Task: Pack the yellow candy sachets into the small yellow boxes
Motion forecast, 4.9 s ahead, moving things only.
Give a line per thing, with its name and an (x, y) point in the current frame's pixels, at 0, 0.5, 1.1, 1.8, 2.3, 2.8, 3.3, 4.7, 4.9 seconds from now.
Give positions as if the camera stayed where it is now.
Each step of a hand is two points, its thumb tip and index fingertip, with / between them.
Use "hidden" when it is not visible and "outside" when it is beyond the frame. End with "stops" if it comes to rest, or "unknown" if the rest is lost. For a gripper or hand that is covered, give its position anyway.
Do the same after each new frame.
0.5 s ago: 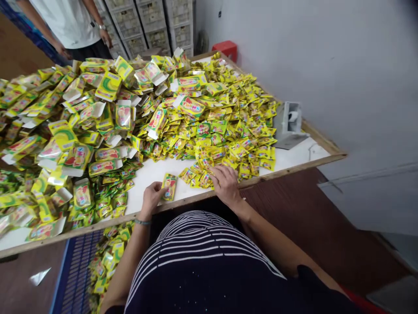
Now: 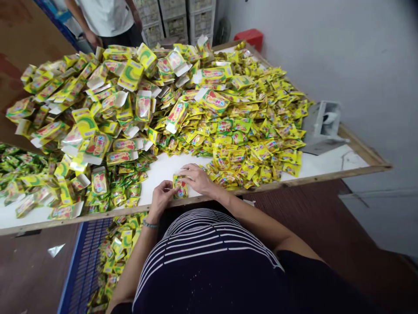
small yellow candy box: (180, 186) (176, 191) (176, 190) (176, 189) (174, 190) (155, 191) hidden hidden hidden
bunch of green and yellow sachets: hidden hidden hidden hidden hidden hidden hidden (189, 165) (181, 166)
left hand: (180, 187)/(176, 187) (175, 189)/(175, 182) (174, 187)/(170, 181) (174, 187)/(167, 180) (173, 188)/(166, 180) (153, 190)/(151, 183) unknown
right hand: (180, 178)/(176, 175) (171, 185)/(173, 186) (177, 179)/(175, 172) (174, 177)/(174, 178) (170, 183)/(169, 185) (190, 176)/(186, 167) (214, 160)/(215, 160) (190, 162)/(195, 164) (183, 166)/(186, 165)

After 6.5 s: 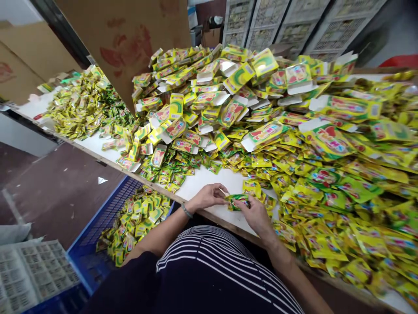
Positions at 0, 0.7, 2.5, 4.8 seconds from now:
small yellow candy box: (185, 147) (188, 152) (208, 192) hidden
bunch of green and yellow sachets: (238, 201) (231, 200) hidden (231, 172)
left hand: (228, 202)/(225, 194) (190, 163)/(185, 146) (212, 199)/(204, 178) unknown

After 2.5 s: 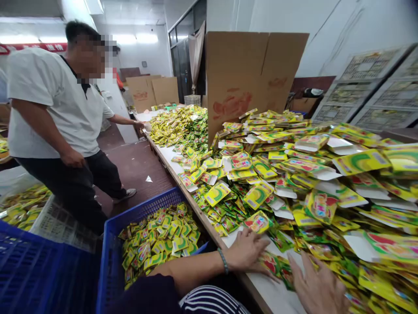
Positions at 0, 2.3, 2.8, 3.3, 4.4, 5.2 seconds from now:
small yellow candy box: (269, 263) hidden hidden (276, 248) (276, 262) (304, 286)
bunch of green and yellow sachets: hidden (310, 261) (310, 261) (310, 261) (305, 276) (321, 280)

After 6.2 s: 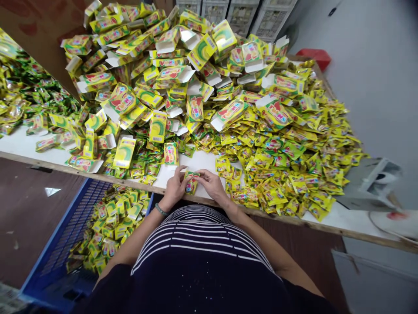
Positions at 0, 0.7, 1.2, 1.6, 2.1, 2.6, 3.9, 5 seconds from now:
small yellow candy box: (191, 183) (194, 185) (194, 186) (156, 185) hidden hidden hidden hidden
small yellow candy box: (170, 154) (170, 154) (170, 154) (170, 154) (170, 154) (170, 154) (188, 171) (198, 182)
bunch of yellow candy sachets: hidden hidden hidden hidden (220, 170) (205, 173) (226, 173) (208, 163)
left hand: (190, 178)/(185, 169) (193, 179)/(187, 170) (192, 180)/(192, 172) (160, 177)/(159, 173) (190, 156)/(193, 154) (199, 167)/(197, 168) (191, 174)/(183, 163) (207, 179)/(204, 174)
right hand: (193, 178)/(193, 174) (194, 174)/(193, 176) (197, 177)/(193, 175) (217, 166)/(214, 158) (218, 171)/(218, 169) (206, 169)/(207, 169) (226, 171)/(228, 170) (211, 162)/(212, 160)

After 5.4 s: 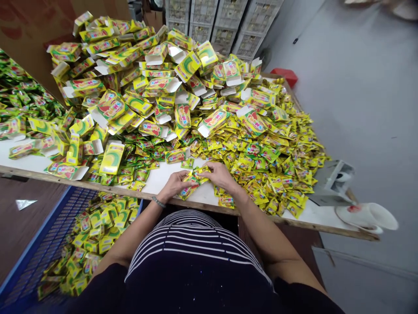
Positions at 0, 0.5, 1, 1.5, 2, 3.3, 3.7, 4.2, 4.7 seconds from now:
small yellow candy box: (188, 186) (189, 185) (188, 181) (185, 189) (188, 189) (187, 188) (186, 190) (178, 185) hidden
bunch of yellow candy sachets: (201, 174) (197, 174) (192, 172) hidden hidden hidden hidden hidden hidden
left hand: (198, 185)/(197, 177) (197, 184)/(195, 179) (197, 184)/(193, 176) (186, 185)/(180, 177) (188, 185)/(184, 179) (187, 185)/(183, 176) (186, 185)/(185, 176) (171, 179)/(172, 175) (177, 158)/(175, 150)
right hand: (198, 172)/(202, 173) (197, 174)/(195, 173) (194, 171)/(185, 166) (190, 176)/(186, 172) (192, 178)/(189, 177) (188, 177)/(184, 179) (188, 183)/(183, 179) (199, 177)/(195, 171) (207, 176)/(208, 179)

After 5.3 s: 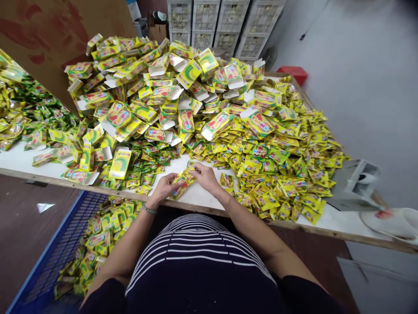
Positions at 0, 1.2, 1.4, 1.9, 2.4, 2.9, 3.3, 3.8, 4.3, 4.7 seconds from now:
small yellow candy box: (181, 184) (175, 186) (176, 187) (184, 192) (194, 191) (190, 190) stops
green and yellow candy sachet: hidden (195, 170) (198, 172) (192, 178) (195, 180) hidden hidden hidden hidden hidden
left hand: (186, 182)/(184, 179) (177, 179)/(173, 179) (178, 180)/(175, 180) (190, 187)/(189, 181) (200, 184)/(197, 180) (189, 187)/(182, 176) (189, 188)/(187, 184) (188, 186)/(181, 181) (189, 188)/(184, 181) (187, 188)/(187, 181)
right hand: (189, 168)/(190, 170) (193, 172)/(195, 167) (195, 170)/(197, 168) (192, 181)/(188, 173) (200, 176)/(191, 170) (196, 174)/(195, 172) (194, 184)/(193, 185) (190, 183)/(190, 185) (190, 181)/(190, 181) (192, 188)/(186, 183)

